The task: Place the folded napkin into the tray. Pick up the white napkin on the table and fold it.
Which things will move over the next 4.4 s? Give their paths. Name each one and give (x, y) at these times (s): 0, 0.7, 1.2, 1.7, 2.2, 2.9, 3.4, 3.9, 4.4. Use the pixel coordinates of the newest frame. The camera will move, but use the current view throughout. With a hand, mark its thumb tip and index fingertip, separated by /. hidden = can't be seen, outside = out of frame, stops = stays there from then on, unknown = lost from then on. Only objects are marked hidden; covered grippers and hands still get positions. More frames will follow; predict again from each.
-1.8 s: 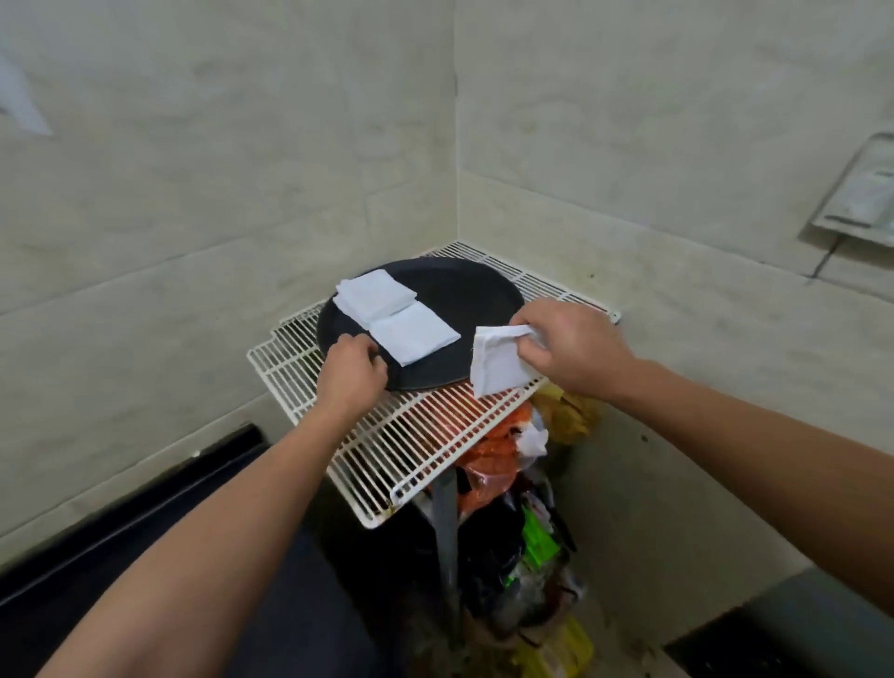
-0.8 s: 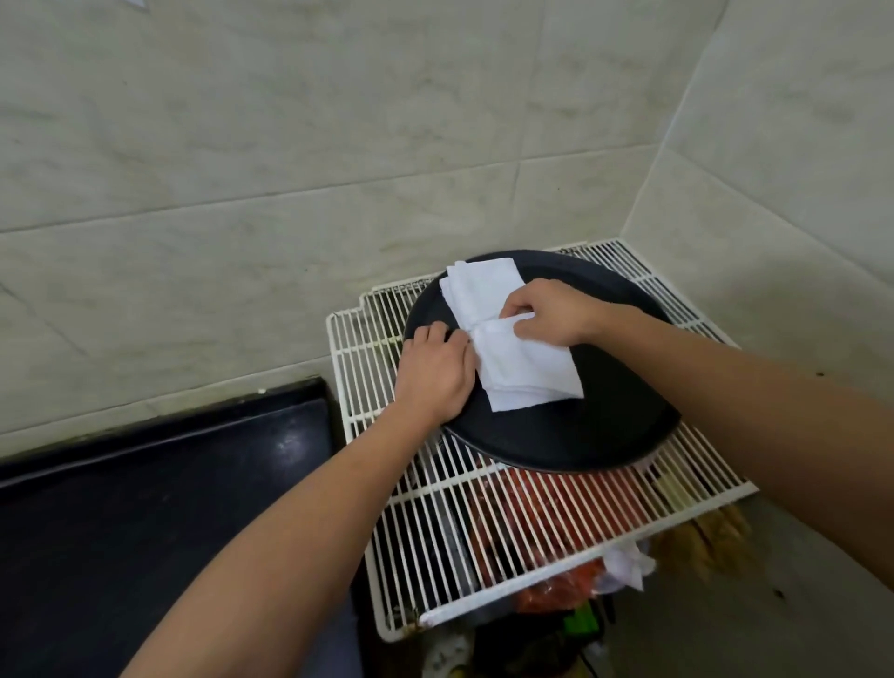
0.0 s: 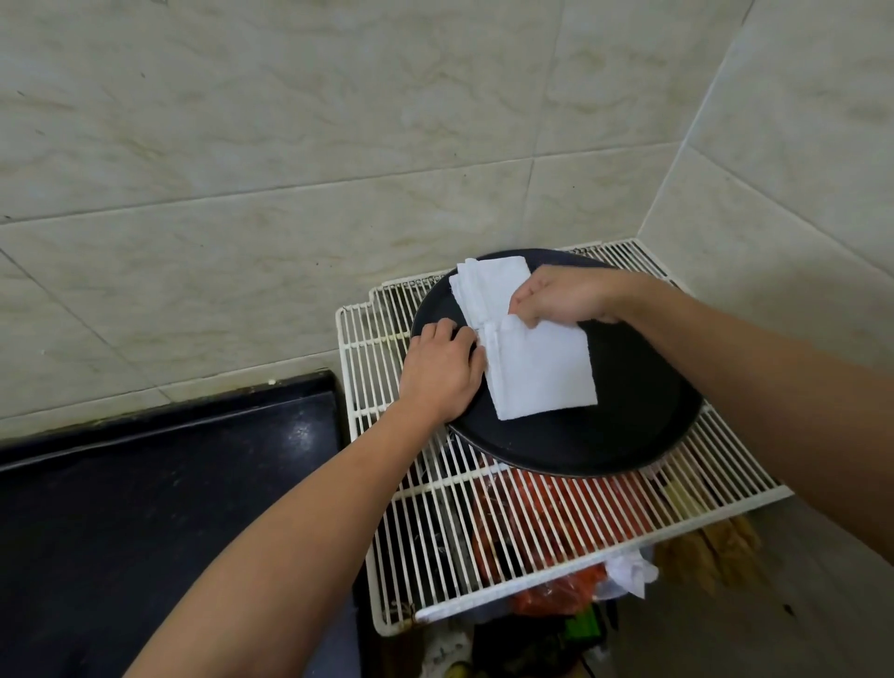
left hand: (478, 343)/(466, 340) (476, 340)/(469, 320) (499, 349)/(485, 332) (519, 388)/(491, 328) (488, 375)/(463, 329) outside unknown
right hand: (532, 324)/(540, 327) (511, 328)/(503, 315) (555, 352)/(562, 326) (558, 381)/(551, 345) (581, 356)/(582, 324) outside unknown

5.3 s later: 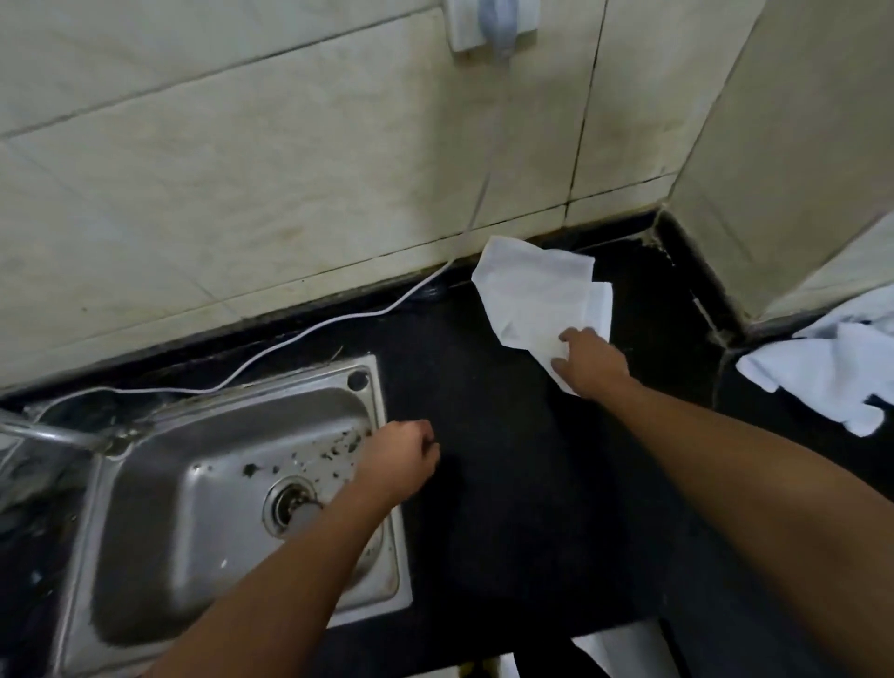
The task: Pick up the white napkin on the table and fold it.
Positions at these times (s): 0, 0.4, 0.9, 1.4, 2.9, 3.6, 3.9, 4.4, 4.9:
white cloth napkin: (536, 292) (530, 303) (530, 297) (562, 278) (697, 542) (683, 538) (683, 528) (679, 529) (665, 548)
left hand: (437, 438)/(429, 441) (437, 439)/(430, 441) (425, 432)/(419, 433) (438, 413)/(437, 414) (620, 586)/(604, 576) (638, 442)/(632, 439) (637, 432)/(633, 427) (628, 621)/(617, 574) (620, 629)/(605, 598)
right hand: (553, 358)/(566, 337) (556, 344)/(572, 341) (552, 337)/(572, 337) (555, 220)/(567, 226) (768, 603)/(790, 619) (778, 496)/(781, 500) (787, 504)/(795, 496) (679, 651)/(699, 614) (710, 674)/(713, 668)

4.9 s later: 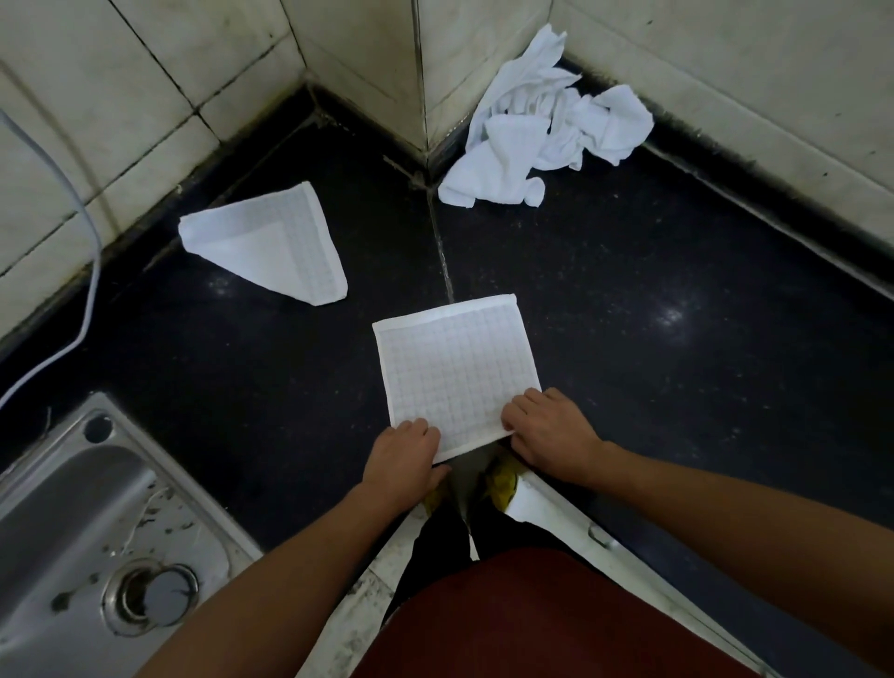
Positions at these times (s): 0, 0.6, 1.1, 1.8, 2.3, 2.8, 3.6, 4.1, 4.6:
white cloth napkin: (457, 375) (457, 345) (453, 343) (447, 340) (450, 343) (436, 342) (407, 353) (412, 350) (417, 352)
left hand: (452, 458)/(434, 444) (383, 343)/(386, 340) (376, 324)/(380, 325) (399, 378)/(400, 380) (397, 381)/(388, 336) (357, 376)/(345, 348) (342, 369)/(339, 353) (381, 377)/(382, 337) (354, 383)/(352, 355)
right hand: (521, 439)/(521, 433) (517, 308)/(532, 321) (505, 300)/(516, 307) (504, 354)/(507, 360) (497, 324)/(519, 311) (466, 316)/(485, 318) (410, 316)/(413, 322) (443, 383)/(441, 384) (411, 333)/(414, 307)

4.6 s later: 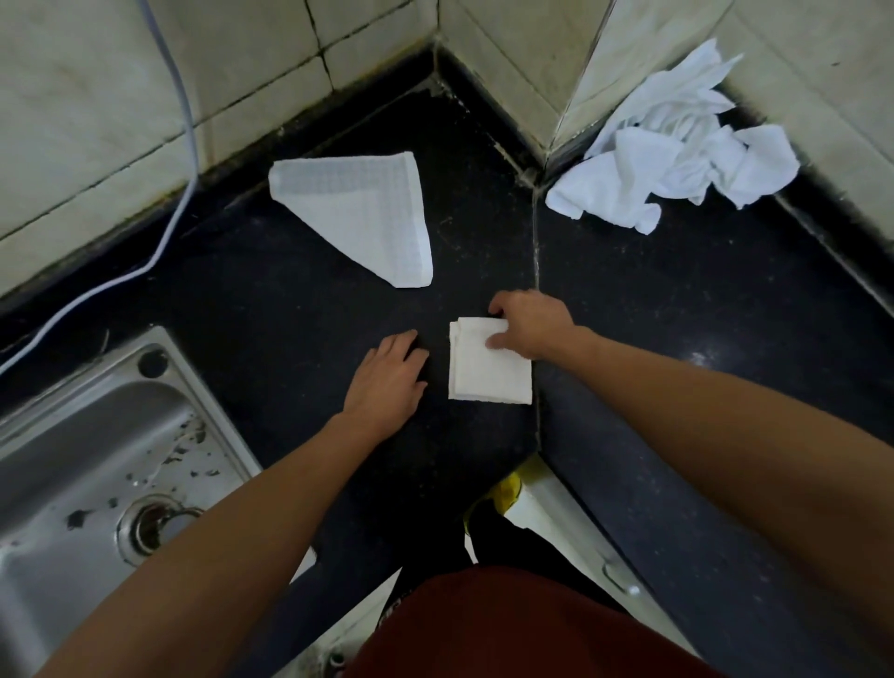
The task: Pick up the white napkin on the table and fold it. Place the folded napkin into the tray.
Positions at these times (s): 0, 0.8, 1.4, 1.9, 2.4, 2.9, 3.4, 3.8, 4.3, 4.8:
white cloth napkin: (489, 361) (570, 368) outside outside outside hidden hidden hidden outside outside
left hand: (422, 380)/(423, 350) (465, 347)/(468, 327) outside outside outside unknown
right hand: (490, 341)/(494, 313) (567, 351)/(586, 354) outside outside outside unknown

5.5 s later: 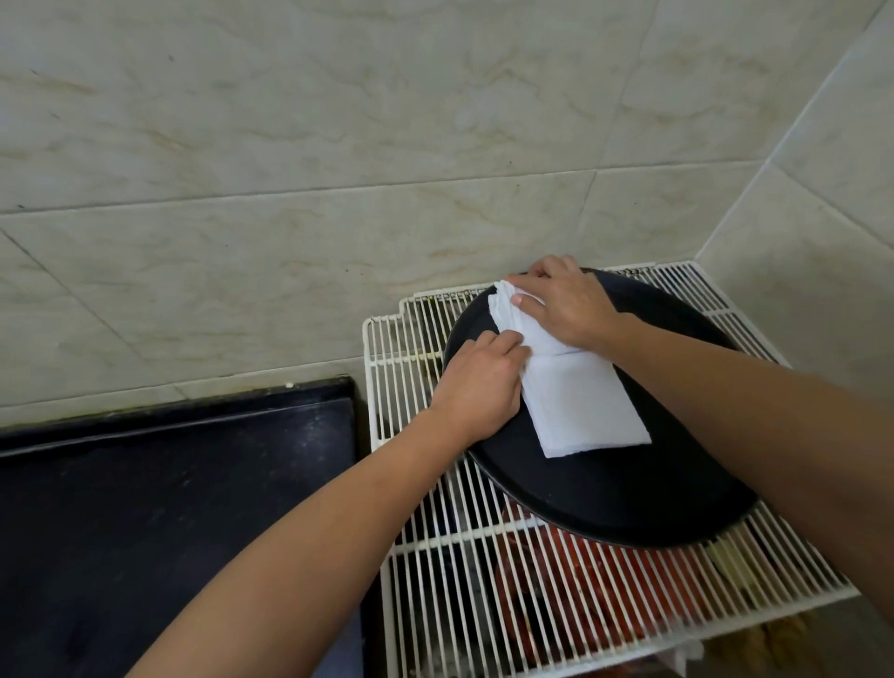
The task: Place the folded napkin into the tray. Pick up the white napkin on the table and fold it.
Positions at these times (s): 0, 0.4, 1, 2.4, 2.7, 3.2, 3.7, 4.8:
white cloth napkin: (538, 326) (554, 303) (554, 303) hidden hidden hidden hidden hidden
left hand: (522, 369)/(520, 357) (489, 373)/(500, 353) outside/(242, 666) unknown
right hand: (517, 294)/(510, 276) (574, 259)/(568, 244) (371, 498)/(368, 461) unknown

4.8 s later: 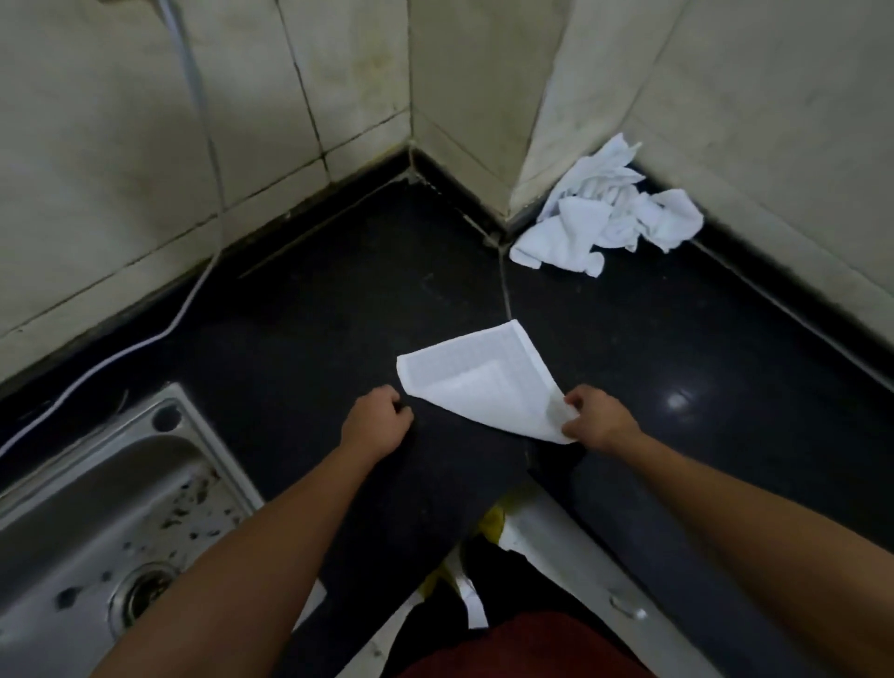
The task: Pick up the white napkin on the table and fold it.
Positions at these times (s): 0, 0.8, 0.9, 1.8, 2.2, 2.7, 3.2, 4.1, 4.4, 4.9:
white cloth napkin: (489, 380) (498, 374) (490, 360) (435, 420) (437, 428) (448, 396) (451, 382) (469, 387) stops
left hand: (408, 408)/(400, 406) (435, 366)/(414, 346) (424, 352)/(411, 336) (354, 442)/(370, 437) (409, 373)/(415, 350) (391, 347)/(388, 341) (470, 449)/(452, 429) (397, 393)/(404, 383) (387, 366)/(395, 360) (394, 363)/(392, 356)
right hand: (564, 430)/(567, 404) (535, 334)/(541, 332) (534, 326)/(541, 326) (501, 422)/(490, 421) (503, 399)/(509, 401) (511, 332)/(509, 318) (515, 413)/(504, 400) (538, 367)/(540, 355) (521, 350)/(524, 341) (520, 341)/(525, 331)

